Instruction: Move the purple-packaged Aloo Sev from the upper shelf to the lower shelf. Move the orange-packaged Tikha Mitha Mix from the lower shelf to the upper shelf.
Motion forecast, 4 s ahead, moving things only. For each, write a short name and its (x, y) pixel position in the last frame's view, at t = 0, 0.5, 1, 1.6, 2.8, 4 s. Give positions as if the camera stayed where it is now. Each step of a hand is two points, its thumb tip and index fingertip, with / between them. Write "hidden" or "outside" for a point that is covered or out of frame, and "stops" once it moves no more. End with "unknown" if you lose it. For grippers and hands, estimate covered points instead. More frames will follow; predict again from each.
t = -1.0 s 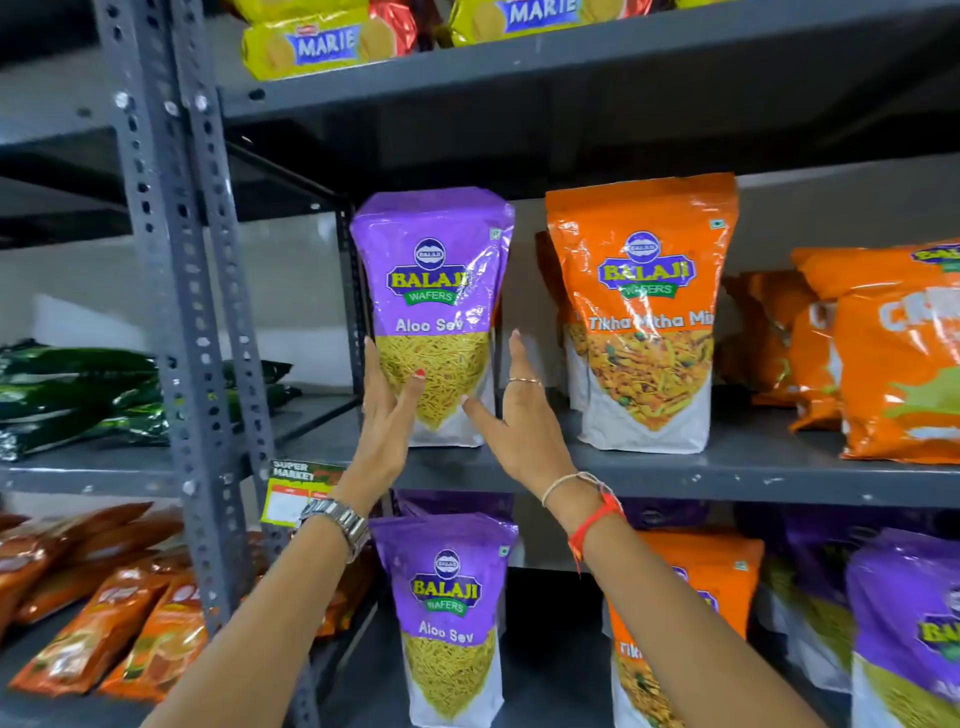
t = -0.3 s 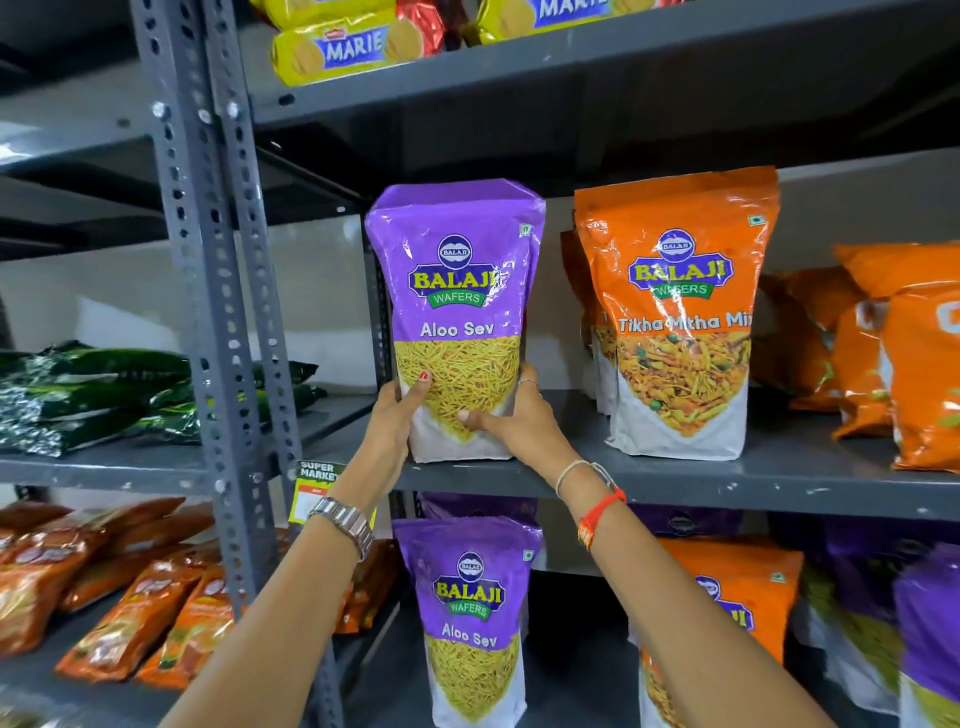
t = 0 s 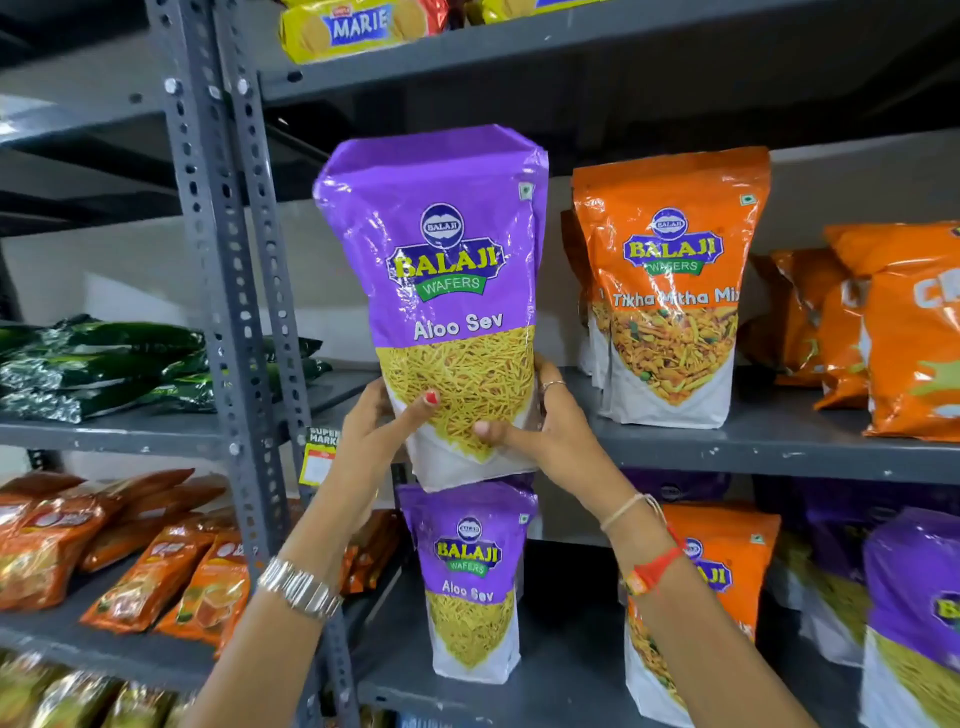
purple Balaji Aloo Sev packet: (449, 311) (488, 540) (555, 607) (557, 584) stops
orange Balaji Tikha Mitha Mix packet: (708, 593) (708, 593) (708, 593) (708, 593) (679, 618) (472, 273)
left hand: (445, 399)/(429, 378) (495, 669)/(462, 608) (568, 699)/(524, 660) (571, 666)/(514, 644) (660, 705)/(636, 655) (447, 329)/(443, 318)
right hand: (467, 426)/(506, 357) (542, 680)/(545, 586) (582, 717)/(591, 636) (611, 681)/(620, 638) outside/(724, 679) (474, 342)/(512, 334)

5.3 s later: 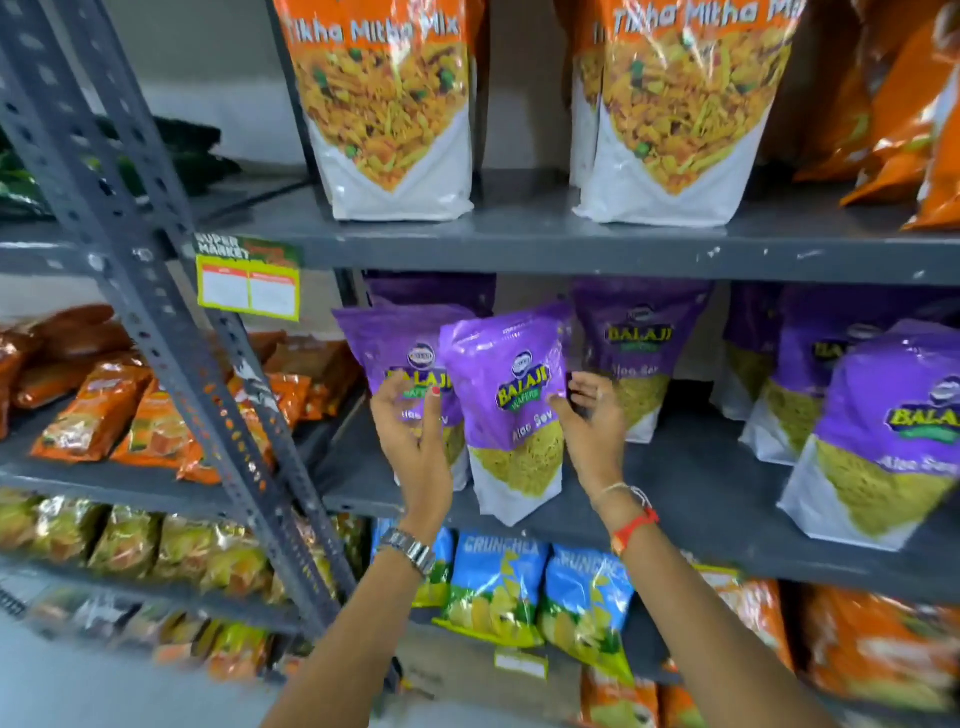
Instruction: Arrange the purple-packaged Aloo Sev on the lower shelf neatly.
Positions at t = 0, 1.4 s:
purple Balaji Aloo Sev packet: (514, 411) (641, 408)
left hand: (433, 392)/(407, 370) (594, 442)/(582, 426)
right hand: (545, 400)/(566, 380) (627, 477)/(660, 459)

